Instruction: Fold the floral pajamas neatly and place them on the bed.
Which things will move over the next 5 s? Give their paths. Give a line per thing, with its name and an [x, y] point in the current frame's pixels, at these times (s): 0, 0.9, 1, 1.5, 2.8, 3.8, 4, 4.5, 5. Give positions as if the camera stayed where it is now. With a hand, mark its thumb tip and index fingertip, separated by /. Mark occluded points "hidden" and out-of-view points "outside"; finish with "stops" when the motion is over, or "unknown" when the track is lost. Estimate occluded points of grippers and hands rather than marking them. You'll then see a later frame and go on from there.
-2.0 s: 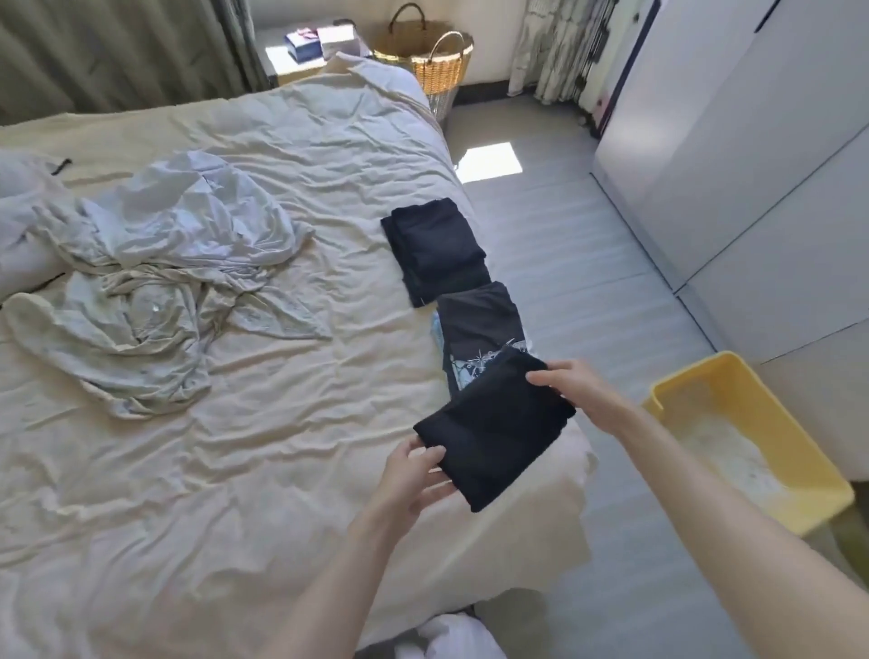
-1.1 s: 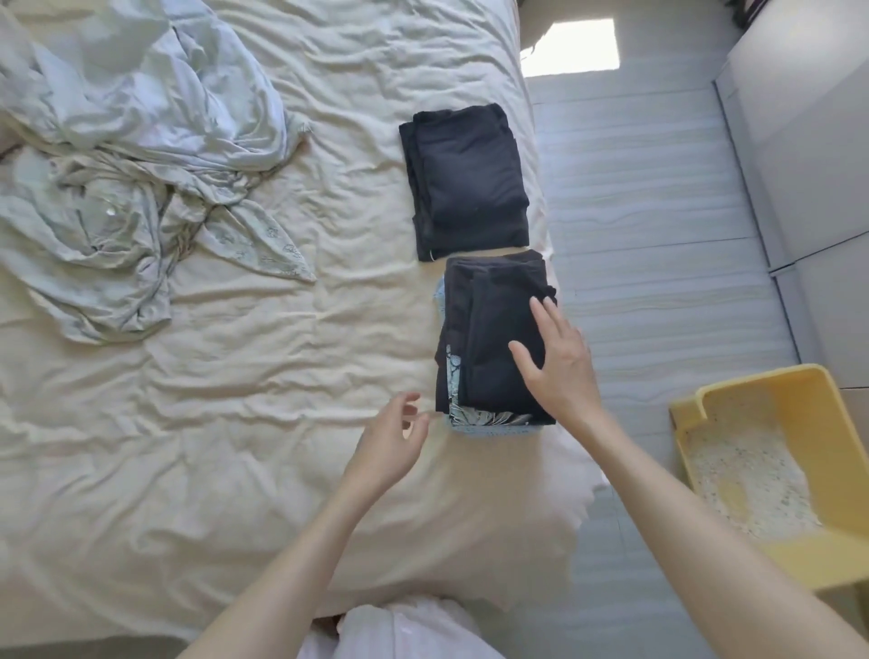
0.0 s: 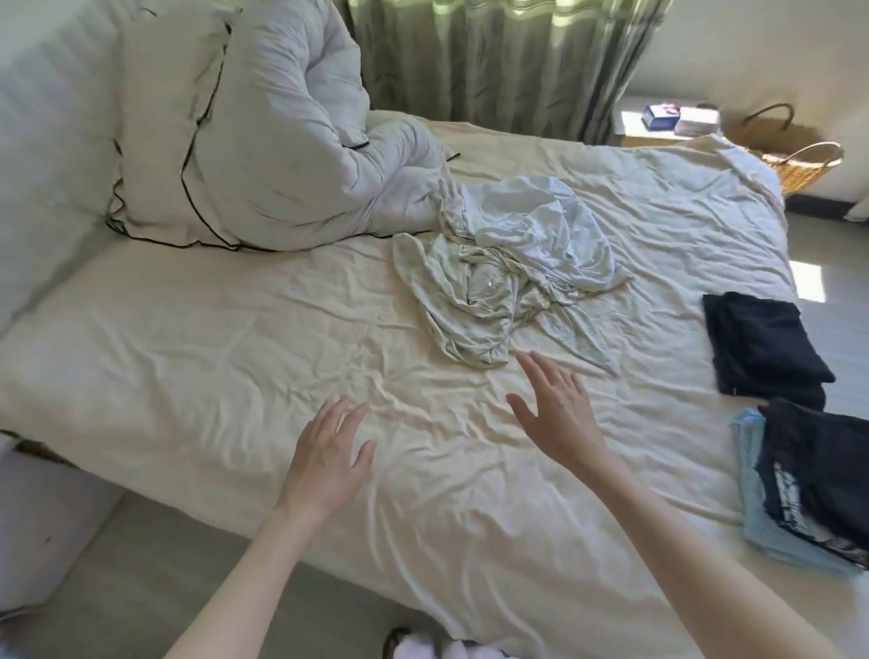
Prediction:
pale green floral pajama top: [468, 296] [468, 296] [468, 296] [467, 294] [465, 373] [412, 363] [351, 329] [188, 380] [196, 393]
left hand: [371, 434]/[364, 395] [413, 391]/[415, 365] [409, 407]/[412, 380] [428, 343]/[432, 353] [437, 440]/[448, 426] [388, 430]/[398, 424] [277, 321]/[289, 311] [90, 332]/[103, 307] outside
right hand: [510, 393]/[519, 348] [478, 318]/[486, 296] [476, 319]/[479, 298] [453, 348]/[457, 356] [513, 385]/[510, 377] [440, 335]/[429, 333] [351, 264]/[334, 256] [73, 130]/[46, 113] [195, 206]/[175, 205]

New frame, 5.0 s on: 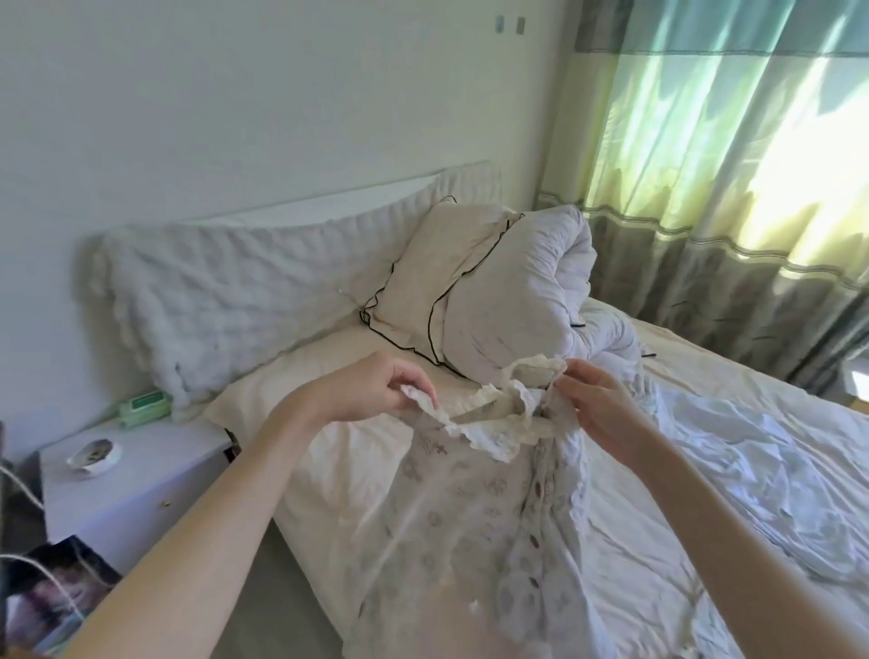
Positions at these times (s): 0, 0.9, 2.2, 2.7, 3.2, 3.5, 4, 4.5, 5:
pale green floral pajama top: [482, 516] [503, 545] [486, 563] [468, 570] [470, 563] [471, 515] [467, 440] [463, 442] [447, 505]
left hand: [423, 403]/[440, 405] [465, 498]/[466, 516] [420, 488]/[425, 498] [392, 461]/[394, 461] [390, 470]/[389, 464] [376, 378]/[382, 376] [393, 320]/[398, 318] [382, 273]/[370, 292] [376, 343]/[369, 352]
right hand: [553, 381]/[540, 375] [570, 410]/[567, 403] [534, 435]/[523, 447] [542, 453]/[529, 462] [534, 468]/[526, 456] [550, 363]/[558, 365] [564, 309]/[558, 318] [557, 264]/[561, 286] [557, 325]/[584, 359]

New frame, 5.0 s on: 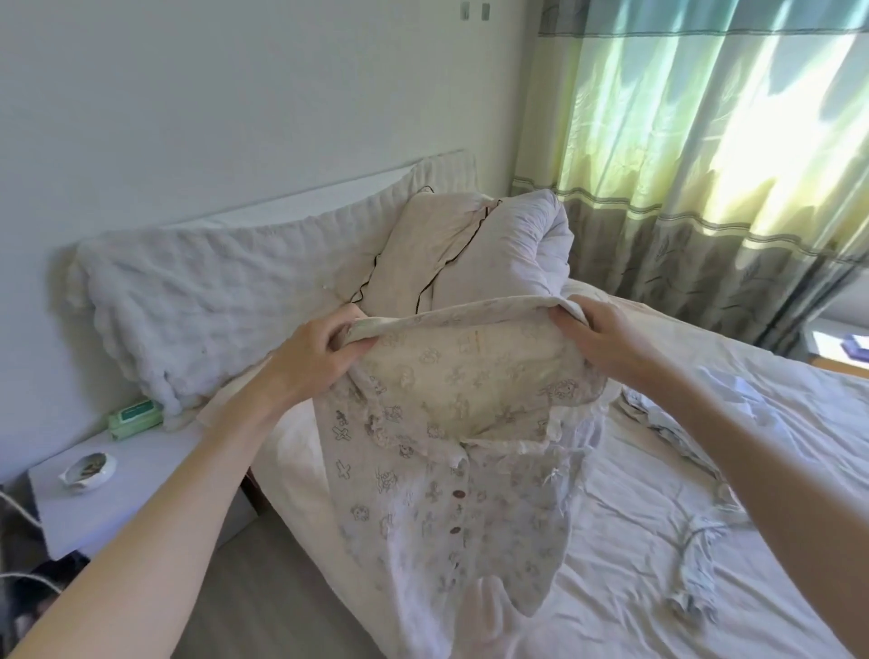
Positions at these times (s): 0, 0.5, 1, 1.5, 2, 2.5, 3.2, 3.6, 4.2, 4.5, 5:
pale green floral pajama top: [459, 476] [539, 576] outside outside [466, 479] [452, 489] [449, 490] [444, 492] [452, 502] stops
left hand: [382, 331]/[376, 340] [429, 413]/[441, 415] [537, 544]/[532, 518] [507, 520]/[427, 528] [411, 375]/[392, 384] [401, 404]/[389, 401] [364, 435]/[351, 442] [345, 474]/[345, 484] [296, 480]/[288, 478] [378, 514]/[373, 519] [392, 550]/[388, 560]
right hand: [548, 302]/[575, 332] [662, 401]/[620, 404] outside/[796, 479] [648, 459]/[693, 478] [483, 368]/[501, 373] [469, 396]/[476, 398] [419, 461]/[417, 442] [409, 456]/[408, 441] [404, 503]/[398, 477] [418, 455]/[428, 438] [431, 482]/[434, 464]

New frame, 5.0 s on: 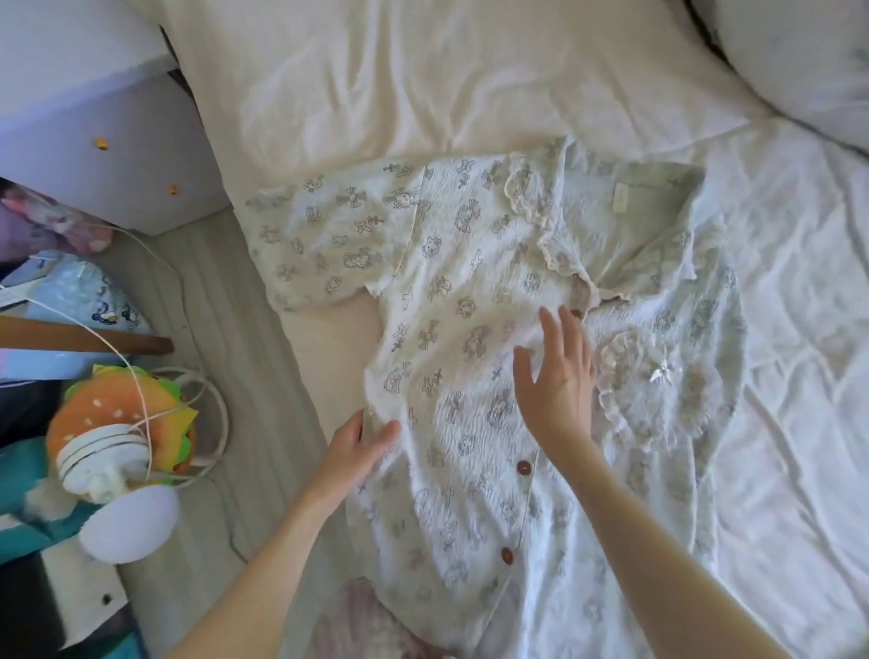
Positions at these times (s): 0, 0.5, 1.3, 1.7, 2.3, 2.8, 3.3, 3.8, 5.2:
pale green floral pajama top: [536, 408] [523, 439] [537, 456] [677, 658] [555, 464] [555, 449] [541, 430] [556, 411] [651, 460]
left hand: [400, 424]/[387, 437] [340, 556]/[333, 575] outside/[543, 634] outside [545, 549]/[532, 507] [696, 453]/[695, 416] [750, 420]/[776, 377] [715, 368]/[740, 351] [868, 449]/[796, 439]
right hand: [521, 347]/[544, 309] [496, 597]/[515, 545] outside outside [725, 642]/[697, 618] [710, 475]/[696, 479] outside [783, 360]/[795, 343] outside

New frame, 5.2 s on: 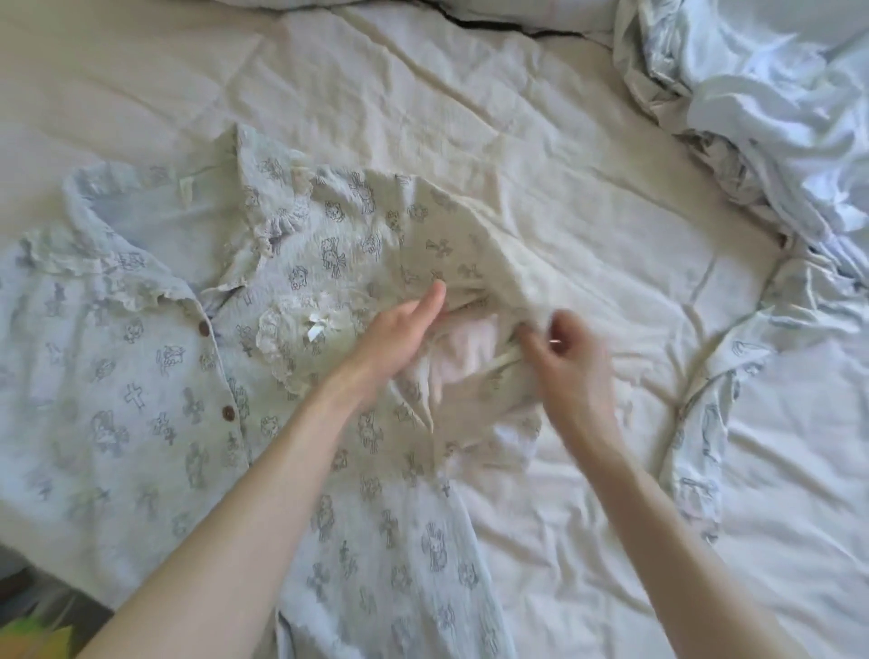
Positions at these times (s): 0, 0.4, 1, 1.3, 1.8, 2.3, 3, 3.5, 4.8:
pale green floral pajama top: [258, 442] [231, 465] [239, 435] [231, 434] [210, 446] [203, 459] [199, 467] [191, 472] [162, 493]
left hand: [453, 284]/[458, 299] [250, 376]/[261, 379] [274, 267]/[281, 273] [315, 386]/[277, 364] [223, 462]/[217, 451] [178, 556]/[179, 513] [144, 511]/[156, 523] [129, 585]/[118, 619] [114, 633]/[137, 641]
right hand: [523, 326]/[538, 351] [418, 423]/[401, 429] [446, 311]/[431, 310] [386, 358]/[374, 367] [385, 356]/[378, 371] [370, 433]/[365, 451] [302, 513]/[286, 504] [245, 568]/[248, 570] [197, 656]/[221, 657]

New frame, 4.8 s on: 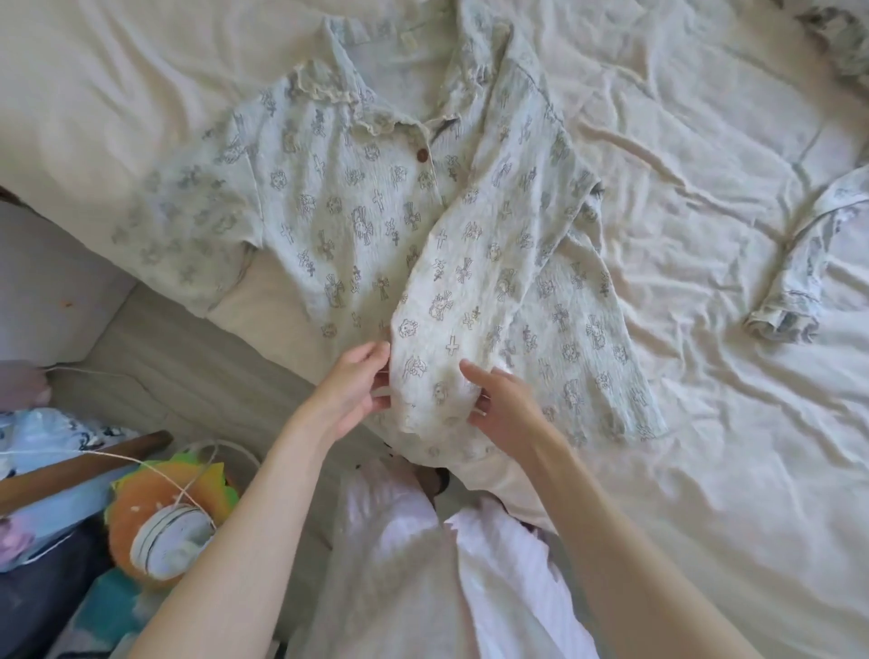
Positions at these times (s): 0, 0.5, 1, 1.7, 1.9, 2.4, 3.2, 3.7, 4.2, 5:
pale green floral pajama top: [434, 245] [435, 257] [430, 272] [442, 257] [448, 246] [452, 252] [445, 248] [448, 244] [435, 243] [429, 240]
left hand: [394, 348]/[410, 355] [429, 403]/[429, 402] [396, 416]/[396, 394] [351, 388]/[335, 378] [385, 306]/[376, 285] [505, 207]/[516, 162] [469, 321]/[471, 282] [249, 311]/[242, 292] [140, 221]/[130, 186] [240, 178]/[246, 180]
right hand: [455, 365]/[462, 376] [455, 417]/[463, 424] [451, 430]/[461, 420] [463, 385]/[458, 383] [549, 283]/[539, 289] [587, 172]/[585, 174] [598, 245]/[601, 233] [365, 299]/[363, 254] [292, 280]/[291, 230] [362, 245]/[352, 250]

